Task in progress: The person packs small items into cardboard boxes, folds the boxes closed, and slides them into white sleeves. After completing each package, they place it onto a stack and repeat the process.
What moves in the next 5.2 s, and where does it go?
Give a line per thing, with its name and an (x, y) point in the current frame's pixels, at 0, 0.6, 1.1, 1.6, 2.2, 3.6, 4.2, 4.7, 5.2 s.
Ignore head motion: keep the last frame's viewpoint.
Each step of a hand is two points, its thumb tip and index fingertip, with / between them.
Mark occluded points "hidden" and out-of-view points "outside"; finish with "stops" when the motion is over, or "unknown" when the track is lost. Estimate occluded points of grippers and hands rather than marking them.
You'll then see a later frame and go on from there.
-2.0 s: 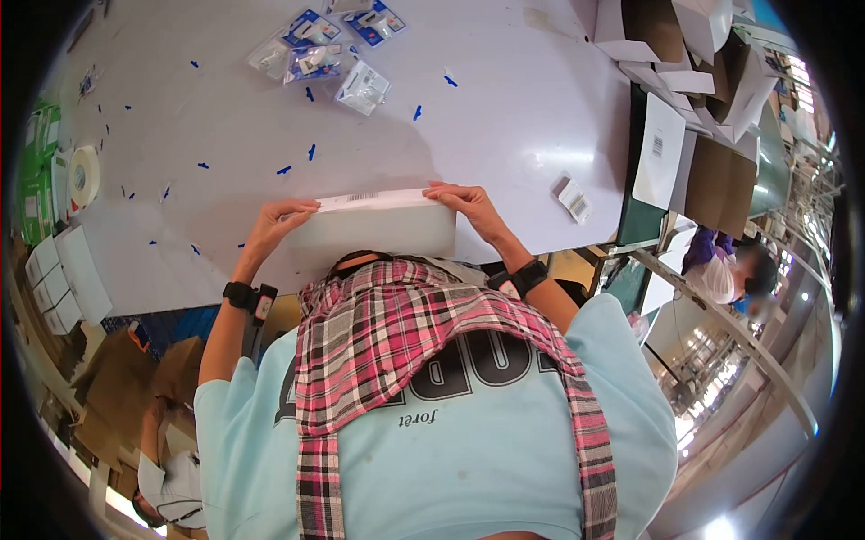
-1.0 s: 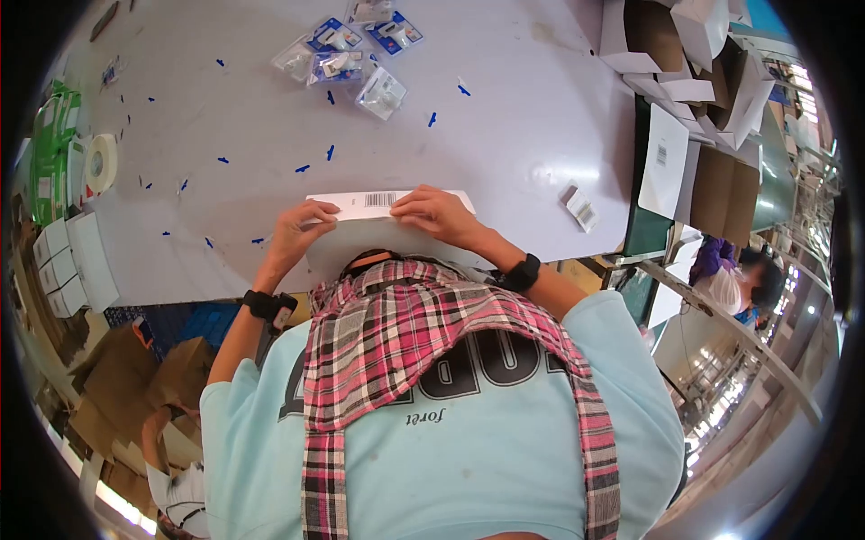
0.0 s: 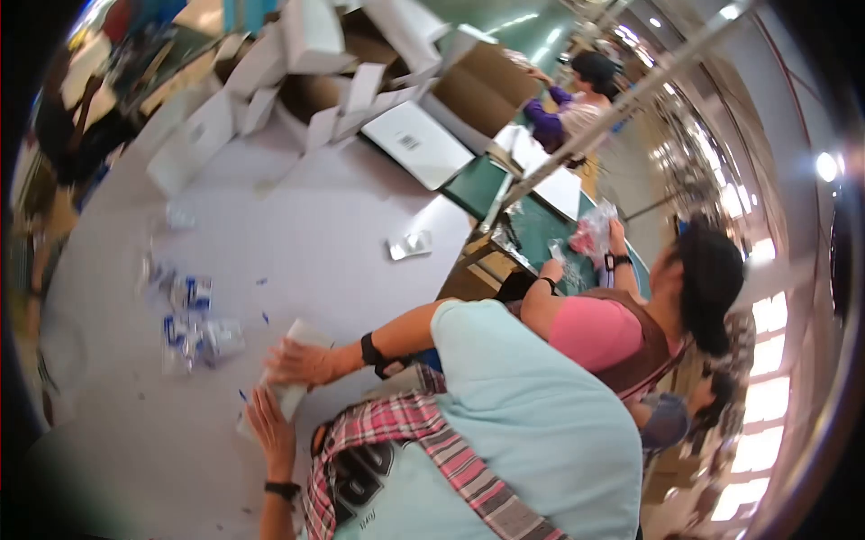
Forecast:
closed white barcode box: (286, 378) (290, 382) (277, 383) (280, 381) (206, 494) outside stops
blue and clear blister pack: (223, 339) (223, 339) (223, 339) (223, 339) (223, 339) (257, 357) (245, 386) (262, 385) (262, 385)
blue and clear blister pack: (196, 293) (196, 293) (196, 293) (196, 293) (196, 293) (196, 293) (196, 293) (200, 290) (245, 321)
left hand: (292, 416)/(266, 391) (289, 415)/(262, 388) (290, 415)/(265, 390) (293, 416)/(263, 388) (242, 513)/(210, 511) (254, 359)/(238, 346) (255, 395)/(245, 382) (194, 291)/(164, 320) (207, 312)/(174, 312)
right hand: (310, 387)/(270, 380) (286, 413)/(252, 379) (283, 395)/(258, 373) (310, 292)/(308, 276) (284, 350)/(282, 334) (346, 309)/(347, 315) (341, 305)/(345, 313) (343, 306)/(347, 315) (320, 302)/(320, 300)

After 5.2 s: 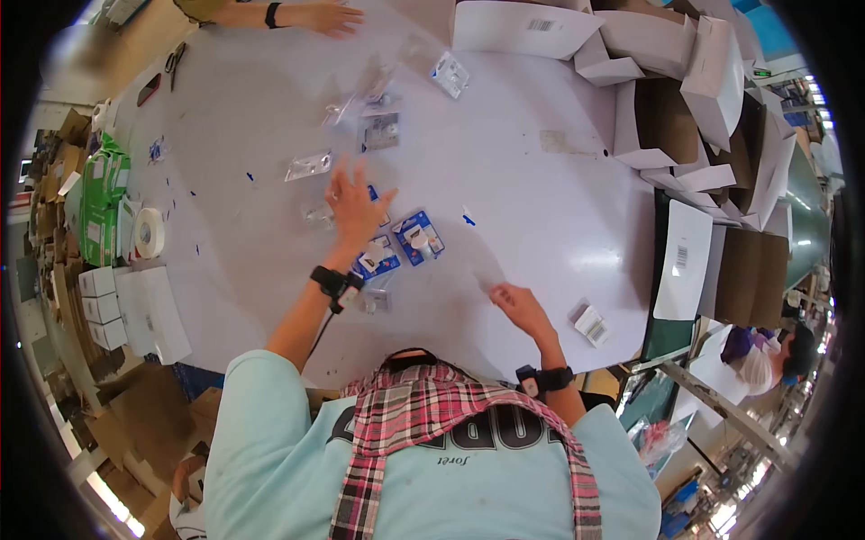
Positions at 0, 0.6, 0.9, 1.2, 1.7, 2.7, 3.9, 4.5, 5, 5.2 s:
open white box with brown interior: (520, 30) (520, 30) (520, 30) (530, 17) (550, 90) (376, 348) (403, 294) (414, 308) (380, 327) (374, 325)
blue and clear blister pack: (377, 300) (377, 300) (377, 300) (377, 300) (377, 300) (377, 300) (350, 345) (339, 347) (313, 353) (310, 349)
blue and clear blister pack: (450, 74) (450, 74) (431, 113) (420, 127) stops
left hand: (394, 194)/(361, 161) (389, 119)/(379, 98) (376, 176)/(369, 155) (364, 165)/(360, 144) (391, 180)/(390, 148) (296, 382)/(293, 363) (316, 344)/(320, 325) (343, 370)/(329, 340) (310, 364)/(303, 350) (307, 362)/(301, 348)
right hand: (494, 298)/(495, 293) (386, 94)/(399, 69) (398, 127)/(405, 105) outside (624, 108)/(620, 73) (438, 306)/(423, 298) (370, 348)/(371, 334) (351, 346)/(345, 339) (419, 293)/(405, 277) (437, 220)/(454, 211)

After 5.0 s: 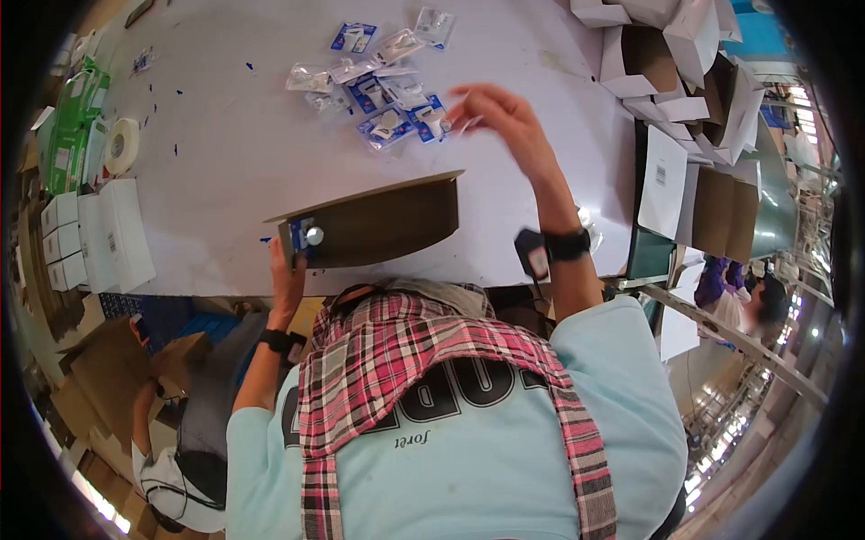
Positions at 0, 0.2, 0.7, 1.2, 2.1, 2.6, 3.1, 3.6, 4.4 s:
open white box with brown interior: (372, 223) (367, 220) (373, 219) (380, 217) (367, 210) (391, 209) (388, 192) (388, 206) (392, 201)
blue and clear blister pack: (304, 238) (301, 234) (307, 228) (306, 230) (300, 240) (322, 235) hidden hidden hidden
blue and clear blister pack: (430, 119) (430, 119) (411, 139) (404, 148) (467, 145) (367, 244) (334, 236) (319, 239) (336, 228)
left hand: (299, 253)/(292, 235) (296, 250)/(290, 234) (301, 245)/(296, 229) (301, 245)/(296, 227) (299, 254)/(284, 227) (321, 245)/(307, 214) (324, 246)/(307, 217) (321, 253)/(297, 226) (343, 255)/(344, 241)
right hand: (472, 100)/(450, 96) (445, 104)/(458, 103) (423, 125)/(438, 130) (429, 134)/(433, 137) (479, 167)/(487, 102) (372, 248)/(373, 227) (344, 242)/(349, 216) (339, 242)/(345, 217) (405, 100)/(421, 103)

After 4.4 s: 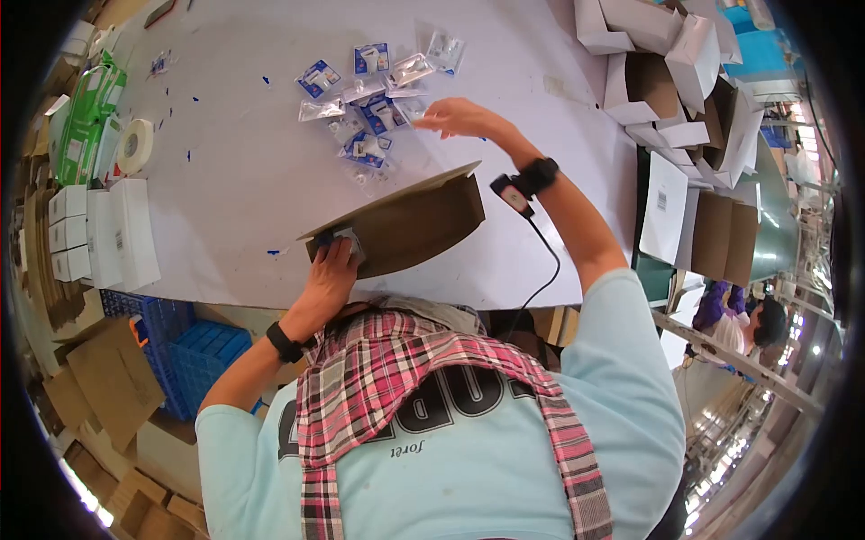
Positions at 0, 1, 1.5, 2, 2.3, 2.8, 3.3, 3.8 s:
blue and clear blister pack: (412, 109) (371, 247) (362, 242) (356, 248) (356, 246) (357, 247) (359, 245) hidden
blue and clear blister pack: (365, 150) (365, 150) (365, 150) (365, 150) (365, 150) (360, 158) (386, 230) (352, 233)
right hand: (415, 125)/(430, 128) (375, 231)/(369, 226) (366, 262)/(362, 226) (385, 194)/(370, 190) (413, 145)/(384, 127) (388, 150)/(360, 155) (414, 243)/(384, 246) (374, 246)/(361, 238)

